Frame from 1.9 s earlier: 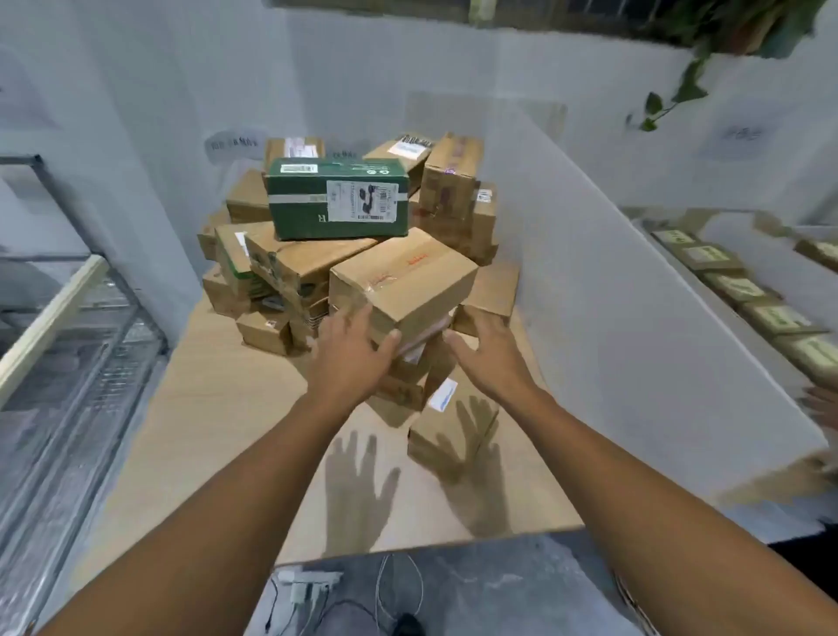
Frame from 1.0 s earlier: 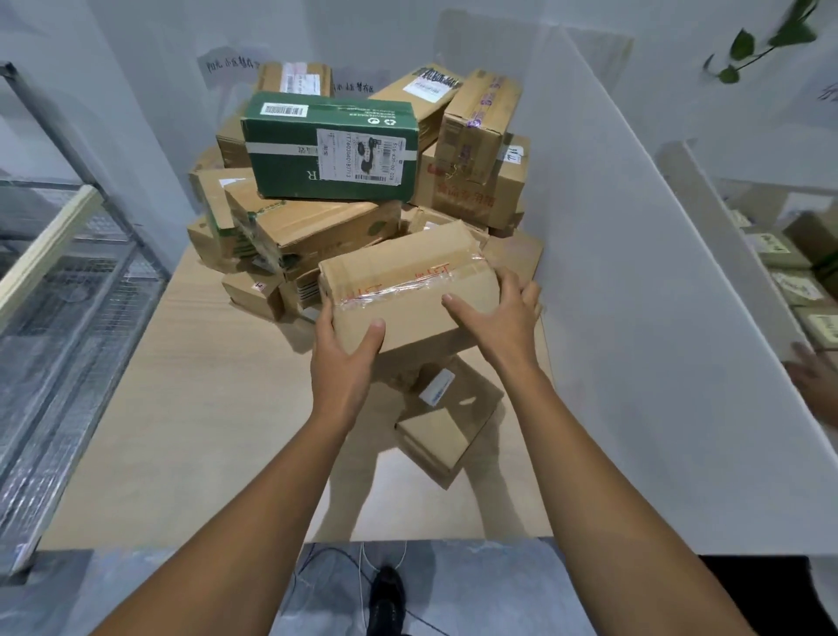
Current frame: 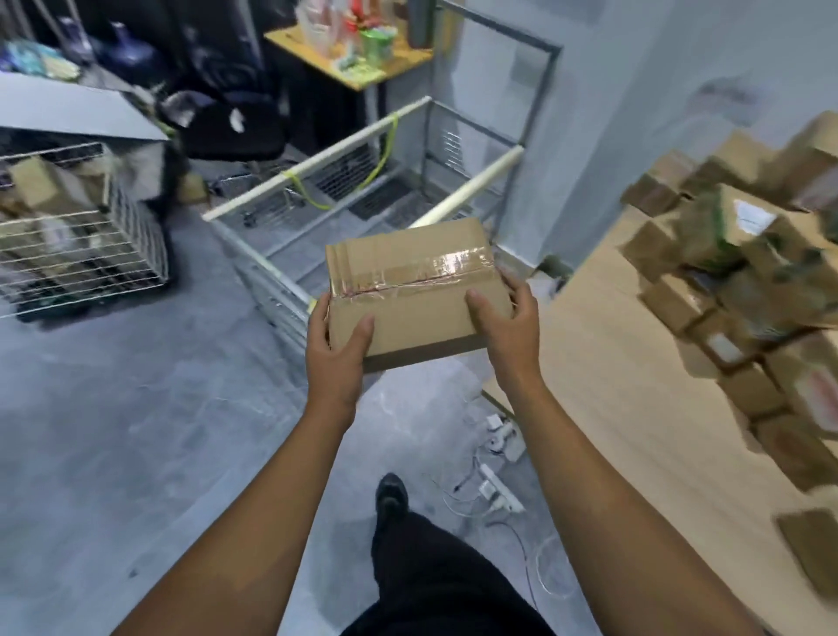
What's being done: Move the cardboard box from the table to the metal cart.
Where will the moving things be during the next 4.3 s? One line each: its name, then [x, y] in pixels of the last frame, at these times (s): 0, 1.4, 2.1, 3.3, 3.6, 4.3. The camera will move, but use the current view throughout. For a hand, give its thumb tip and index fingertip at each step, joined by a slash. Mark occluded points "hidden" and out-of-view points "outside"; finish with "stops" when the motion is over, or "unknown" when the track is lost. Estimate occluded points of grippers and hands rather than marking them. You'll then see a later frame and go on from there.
brown cardboard box with red-printed clear tape: [416, 291] [318, 191] [308, 270] [291, 290] stops
left hand: [371, 315]/[332, 290] [316, 186]/[285, 194] [310, 278]/[287, 281] [307, 233]/[285, 243] [338, 177]/[318, 178] [618, 174]/[612, 171]
right hand: [470, 292]/[491, 271] [323, 193]/[330, 189] [311, 266]/[314, 258] [333, 234]/[340, 236] [361, 177]/[372, 173] [652, 195]/[688, 202]

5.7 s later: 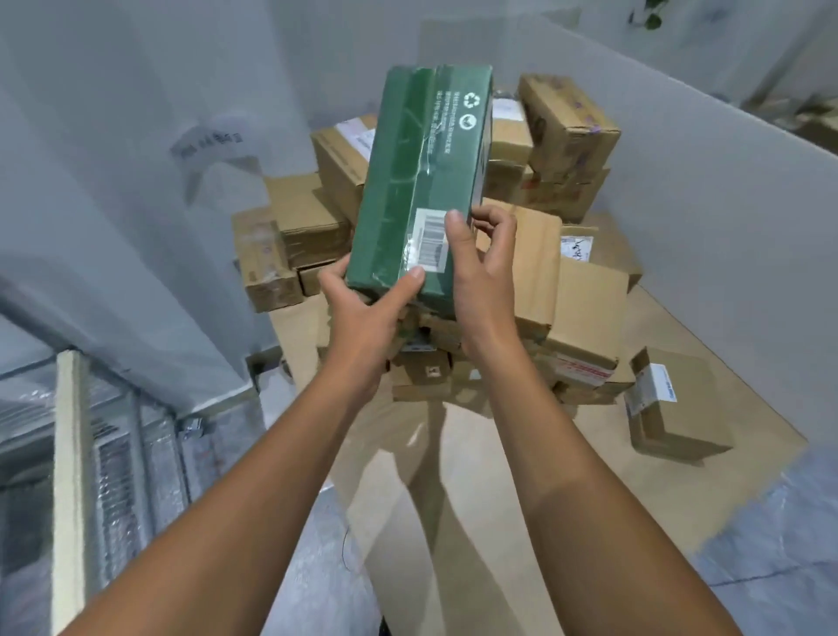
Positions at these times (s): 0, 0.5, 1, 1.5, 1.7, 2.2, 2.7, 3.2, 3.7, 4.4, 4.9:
green cardboard box: [424, 184] outside outside outside outside outside outside stops
brown cardboard box with green leaf logo tape: [521, 262] [521, 262] [521, 262] [521, 262] [521, 262] [521, 262] [521, 262] [521, 262] [521, 262] [494, 263] [194, 304]
left hand: [422, 270]/[364, 257] outside outside outside outside outside outside outside [409, 407]/[371, 378] [472, 284]/[427, 271] [129, 349]/[129, 341]
right hand: [449, 216]/[464, 215] outside outside outside outside outside outside outside/[90, 591] [477, 395]/[508, 367] [528, 296]/[547, 292] [241, 346]/[292, 298]

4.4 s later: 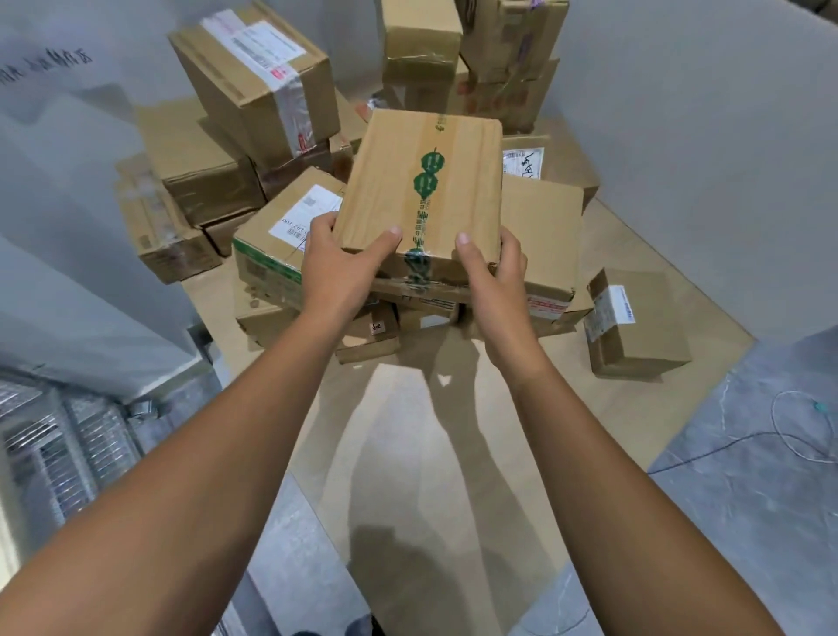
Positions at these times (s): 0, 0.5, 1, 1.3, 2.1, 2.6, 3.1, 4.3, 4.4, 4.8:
brown cardboard box with green leaf logo tape: [424, 194] outside outside outside outside stops
small cardboard box with white label and green tape: [288, 233] [288, 233] [288, 233] [288, 233] [288, 233] [288, 233] [288, 233] [288, 233] [309, 234] [293, 234]
left hand: [397, 224]/[345, 213] outside outside outside outside outside outside [255, 250]/[227, 227] [268, 226]/[237, 217] [250, 247]/[240, 243]
right hand: [465, 232]/[490, 222] [90, 350]/[156, 274] outside outside outside outside outside [323, 260]/[364, 218] [342, 265]/[384, 235] [311, 251]/[352, 240]

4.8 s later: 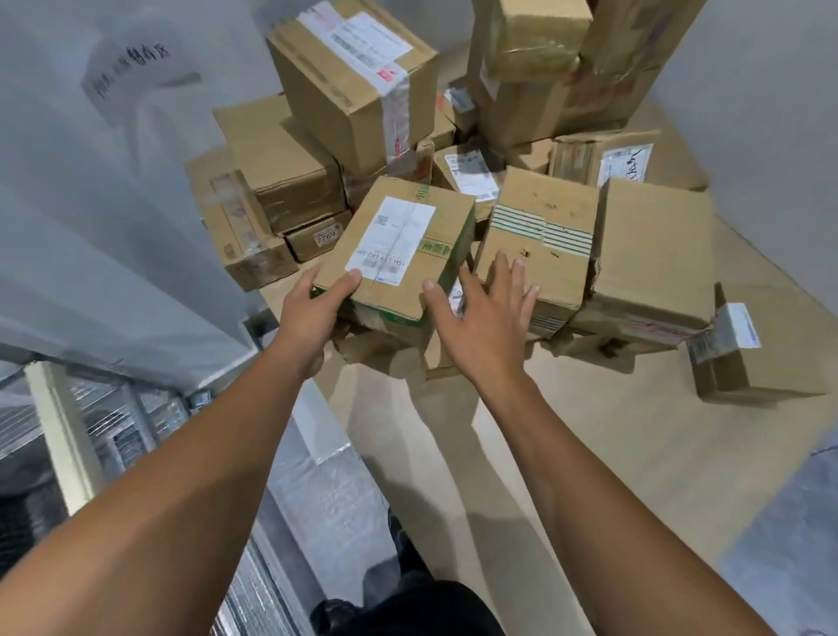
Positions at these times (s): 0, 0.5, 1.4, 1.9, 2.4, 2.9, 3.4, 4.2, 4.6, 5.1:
small cardboard box with white label and green tape: [395, 252] [141, 398] outside outside outside stops
left hand: [359, 271]/[338, 260] [133, 446]/[131, 448] outside outside outside outside outside [408, 335]/[384, 308] [526, 272]/[512, 250] [516, 293]/[492, 268]
right hand: [432, 279]/[461, 260] [180, 397]/[205, 349] outside outside/[27, 633] outside/[76, 620] outside/[30, 628] outside [481, 314]/[499, 272] [568, 279]/[593, 248] [554, 267]/[600, 248]

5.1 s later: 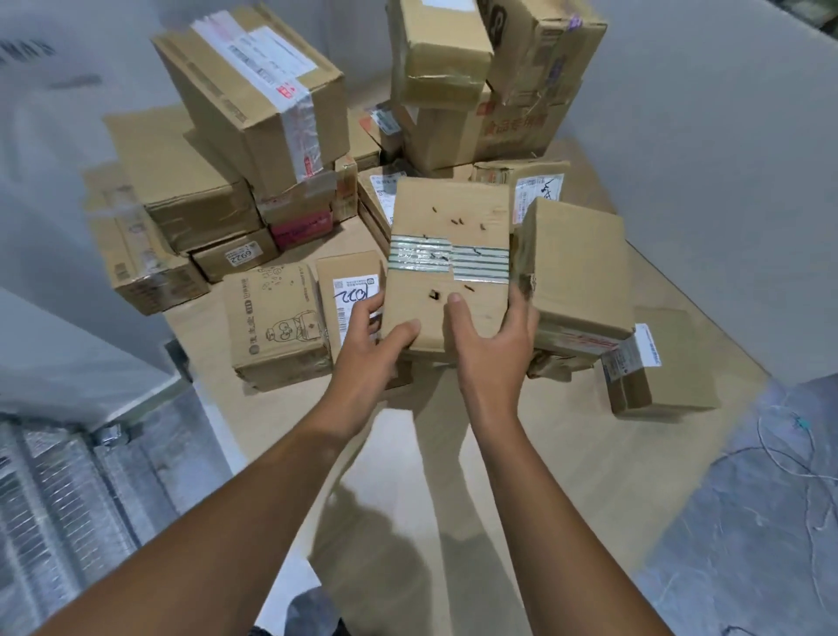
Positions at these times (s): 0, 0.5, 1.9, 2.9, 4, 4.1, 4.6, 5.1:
cardboard box with striped tape: [448, 266] [117, 384] outside outside stops
cardboard box with white-pink tape and shipping label: [253, 98] [253, 98] [253, 98] [253, 98] [253, 98] [253, 98] [240, 74] [245, 79]
left hand: [417, 321]/[397, 294] [117, 444]/[86, 397] outside outside [54, 175]/[57, 160] [109, 142]/[100, 125] [222, 86]/[181, 38] [213, 96]/[189, 45]
right hand: [454, 294]/[502, 274] [168, 412]/[222, 330] outside outside [143, 175]/[204, 131] [207, 150]/[263, 111] [286, 60]/[339, 42] [260, 79]/[303, 90]

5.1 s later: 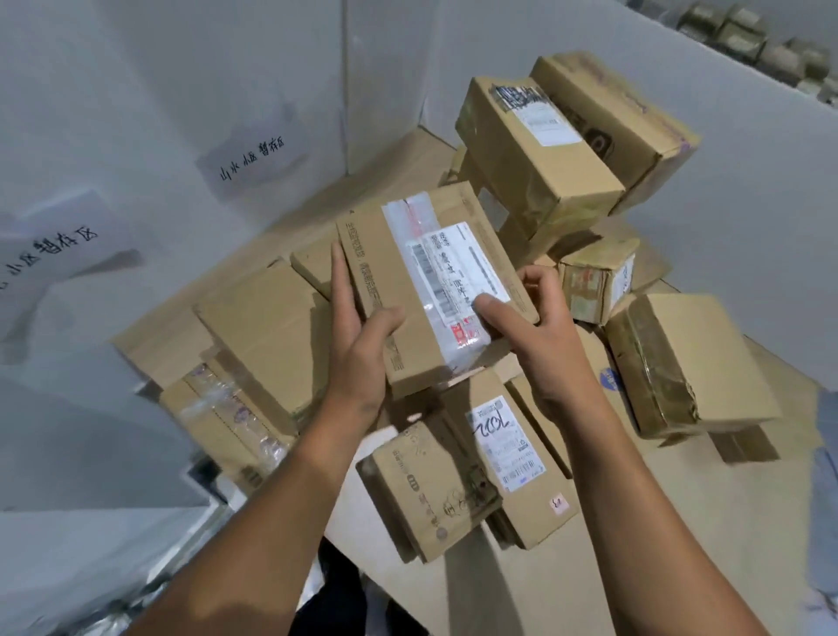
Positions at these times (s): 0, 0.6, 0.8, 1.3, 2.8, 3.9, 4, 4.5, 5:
cardboard box with white-pink tape and shipping label: [433, 283] outside outside outside outside outside outside hidden hidden
left hand: [399, 306]/[341, 244] outside outside unknown
right hand: [480, 297]/[501, 285] outside/[275, 558] outside outside outside outside outside [369, 471]/[380, 403] [340, 354]/[364, 303]

